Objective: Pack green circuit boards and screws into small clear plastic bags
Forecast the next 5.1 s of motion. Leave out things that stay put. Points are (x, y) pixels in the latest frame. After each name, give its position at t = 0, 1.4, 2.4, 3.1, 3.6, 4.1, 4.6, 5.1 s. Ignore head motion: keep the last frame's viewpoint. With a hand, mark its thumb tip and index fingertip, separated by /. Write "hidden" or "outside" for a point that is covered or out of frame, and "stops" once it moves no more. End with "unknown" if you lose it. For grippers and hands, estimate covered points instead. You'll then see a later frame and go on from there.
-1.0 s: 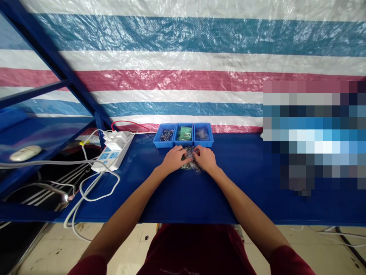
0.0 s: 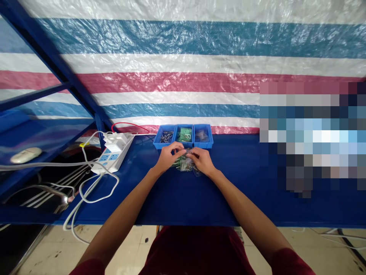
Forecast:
small clear plastic bag: (186, 153) (187, 152) (189, 152) (188, 152) (188, 150) (186, 148) (192, 145) (194, 154)
left hand: (185, 151)/(183, 151) (186, 153)/(184, 158) (186, 152)/(184, 156) (187, 152)/(186, 153) (185, 151)/(186, 149) (185, 149)/(183, 143) (183, 146)/(183, 144) (183, 150)/(183, 150)
right hand: (187, 154)/(188, 158) (191, 151)/(188, 147) (194, 152)/(188, 145) (190, 152)/(188, 154) (192, 150)/(189, 150) (193, 151)/(188, 143) (198, 143)/(195, 145) (199, 150)/(198, 149)

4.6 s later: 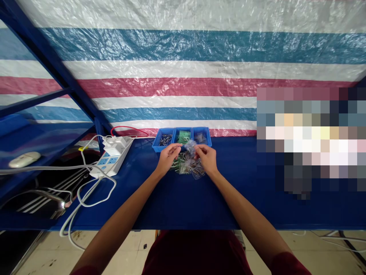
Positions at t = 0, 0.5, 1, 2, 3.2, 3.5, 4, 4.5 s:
small clear plastic bag: (191, 147) (193, 156) (188, 156) (186, 156) stops
left hand: (181, 149)/(182, 147) (182, 153)/(182, 153) (186, 157)/(187, 151) (184, 154)/(184, 154) (186, 156)/(185, 155) (185, 153)/(181, 144) (186, 155)/(185, 155) (183, 151)/(184, 150)
right hand: (196, 146)/(194, 147) (198, 153)/(197, 152) (192, 152)/(188, 153) (188, 154)/(186, 155) (189, 155)/(187, 158) (192, 155)/(187, 144) (189, 153)/(187, 156) (189, 155)/(185, 154)

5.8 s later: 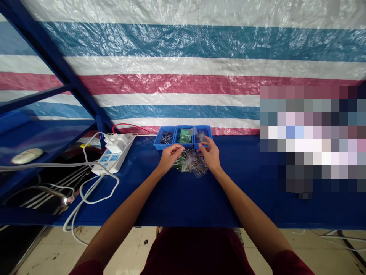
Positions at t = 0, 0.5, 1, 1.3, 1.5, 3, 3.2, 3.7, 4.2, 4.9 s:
right hand: (199, 145)/(200, 139) (201, 146)/(197, 140) (195, 133)/(194, 135) (204, 134)/(206, 128) (204, 140)/(203, 137) (190, 149)/(188, 151) stops

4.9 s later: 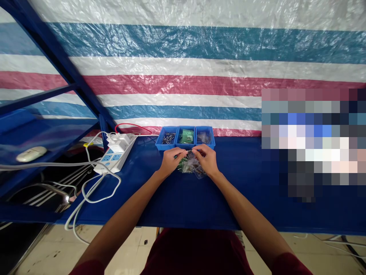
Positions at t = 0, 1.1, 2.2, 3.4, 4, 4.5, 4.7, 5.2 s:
small dark screws: hidden (188, 152) (188, 152) (187, 153) (168, 137) hidden hidden hidden
left hand: (187, 153)/(187, 155) (187, 151)/(186, 157) (187, 153)/(188, 154) (186, 151)/(188, 148) (168, 137)/(167, 140) (180, 148)/(181, 149) (186, 154)/(187, 154) (185, 151)/(186, 151)
right hand: (193, 150)/(192, 151) (192, 151)/(191, 151) (197, 147)/(194, 153) (190, 154)/(190, 157) (194, 151)/(192, 156) (199, 156)/(198, 154) (199, 157)/(198, 156) (195, 150)/(194, 151)

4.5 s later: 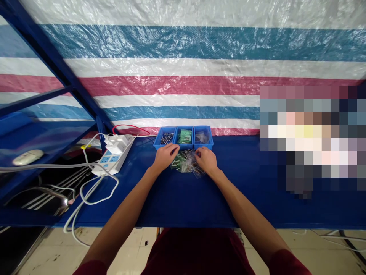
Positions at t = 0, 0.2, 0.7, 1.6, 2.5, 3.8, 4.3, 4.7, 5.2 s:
left hand: (178, 148)/(179, 149) (184, 154)/(185, 154) (183, 151)/(185, 151) (186, 153)/(184, 157) (186, 152)/(185, 154) (185, 153)/(183, 152) (185, 152)/(183, 158) (186, 153)/(185, 156) (185, 152)/(186, 150)
right hand: (197, 155)/(196, 154) (198, 157)/(196, 156) (193, 150)/(193, 151) (190, 150)/(192, 158) (188, 152)/(189, 158) (186, 155)/(187, 157) (190, 152)/(189, 156) stops

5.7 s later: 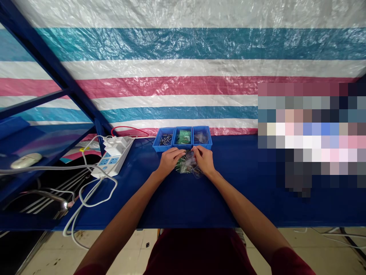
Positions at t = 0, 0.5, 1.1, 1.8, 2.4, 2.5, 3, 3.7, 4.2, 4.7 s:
small dark screws: (185, 153) (185, 152) (186, 153) (172, 145) hidden hidden hidden hidden hidden hidden
green circuit board in clear bag: hidden hidden hidden hidden (177, 165) (177, 165) (175, 159) (183, 154) (185, 150) (184, 153)
left hand: (185, 154)/(186, 151) (182, 151)/(184, 150) (185, 152)/(184, 157) (172, 148)/(174, 148) (181, 160)/(174, 159) (179, 162)/(172, 158) (177, 154)/(172, 157) (181, 150)/(179, 149) (185, 152)/(179, 144) (177, 144)/(185, 149)
right hand: (194, 147)/(191, 152) (188, 153)/(186, 155) (190, 151)/(189, 157) (190, 150)/(191, 159) (191, 150)/(193, 158) (192, 150)/(193, 159) (191, 150)/(194, 159) (188, 153)/(189, 158) (191, 150)/(189, 154) (191, 150)/(189, 151)

